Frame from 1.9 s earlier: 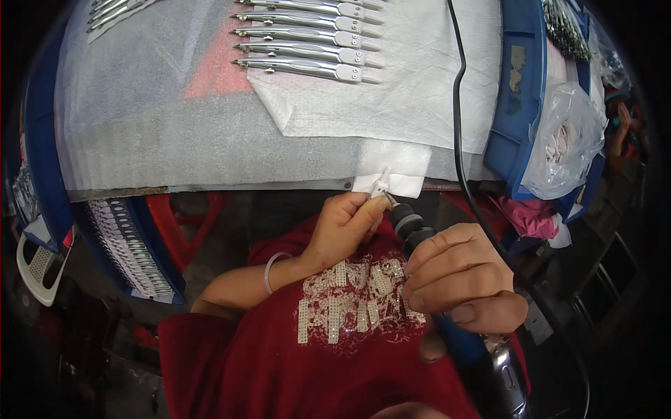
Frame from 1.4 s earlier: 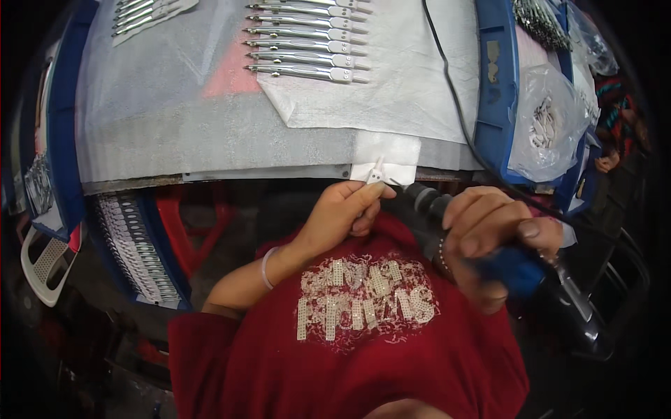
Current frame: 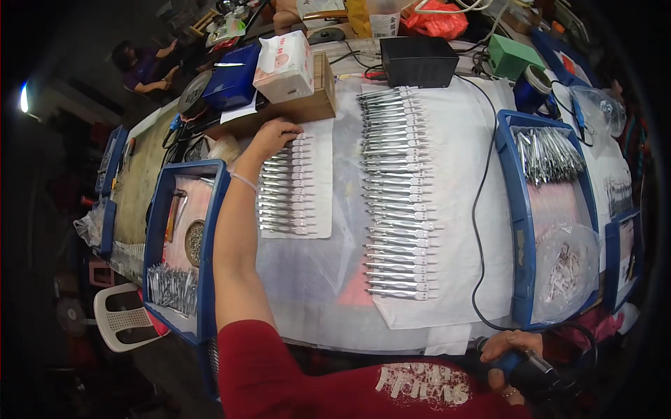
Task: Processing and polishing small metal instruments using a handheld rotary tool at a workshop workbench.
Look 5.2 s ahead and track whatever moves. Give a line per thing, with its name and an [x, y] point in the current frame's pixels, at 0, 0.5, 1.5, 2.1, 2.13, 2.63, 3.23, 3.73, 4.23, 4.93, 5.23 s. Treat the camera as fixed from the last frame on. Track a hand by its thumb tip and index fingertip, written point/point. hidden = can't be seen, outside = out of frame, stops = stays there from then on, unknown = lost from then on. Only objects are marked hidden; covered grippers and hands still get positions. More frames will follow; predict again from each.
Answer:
blue and black corded rotary tool: [516, 365] [519, 378] [507, 389] [515, 396] [514, 395] [479, 372] [472, 364] [493, 393] [468, 404] [465, 402] [462, 401]
silver drafting compass with pale head: hidden hidden [393, 159] [428, 346] [426, 353] [436, 364] [440, 354] stops
left hand: [293, 136]/[298, 132] [306, 141]/[318, 133] [395, 167]/[398, 158] [427, 343]/[434, 328] [429, 359]/[433, 347] [435, 352]/[450, 365] [434, 349]/[448, 360] [445, 356]/[453, 360] stops
right hand: [490, 375]/[513, 337] [479, 383]/[507, 352] [476, 395]/[502, 370] [477, 397]/[502, 370] [474, 396]/[500, 369] [449, 378]/[464, 354] [446, 373]/[456, 351] [474, 409]/[493, 370] outside/[470, 400] outside/[471, 399] outside/[464, 398]

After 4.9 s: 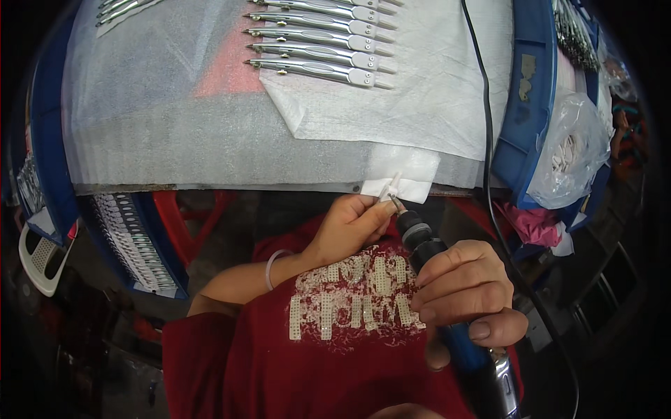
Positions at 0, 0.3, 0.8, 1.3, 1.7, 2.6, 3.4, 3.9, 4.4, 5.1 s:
blue and black corded rotary tool: [457, 327] [454, 324] [449, 322] [465, 328] [458, 326] [458, 328] [452, 327] [460, 329] [464, 322] [525, 331]
right hand: [415, 357]/[474, 327] [408, 353]/[462, 323] [404, 353]/[452, 321] [419, 360]/[479, 327] [411, 353]/[462, 320] [413, 362]/[466, 320] [403, 363]/[455, 324] [413, 358]/[462, 321] [420, 360]/[462, 319] [489, 355]/[563, 307]

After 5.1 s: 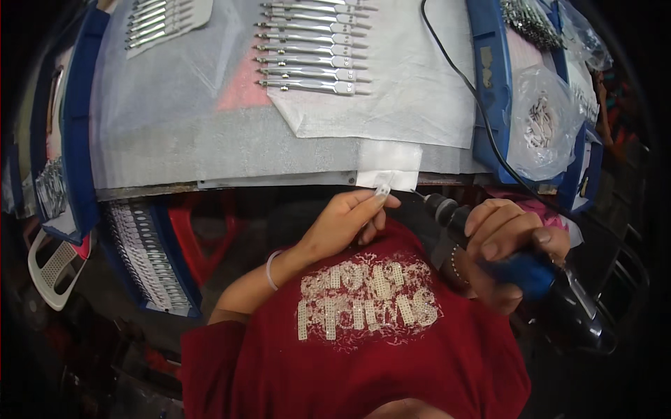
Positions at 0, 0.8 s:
blue and black corded rotary tool: [519, 272] [516, 240]
silver drafting compass with pale head: [379, 200] outside
left hand: [382, 196]/[394, 207] outside
right hand: [489, 310]/[549, 236] [458, 237]/[502, 191]

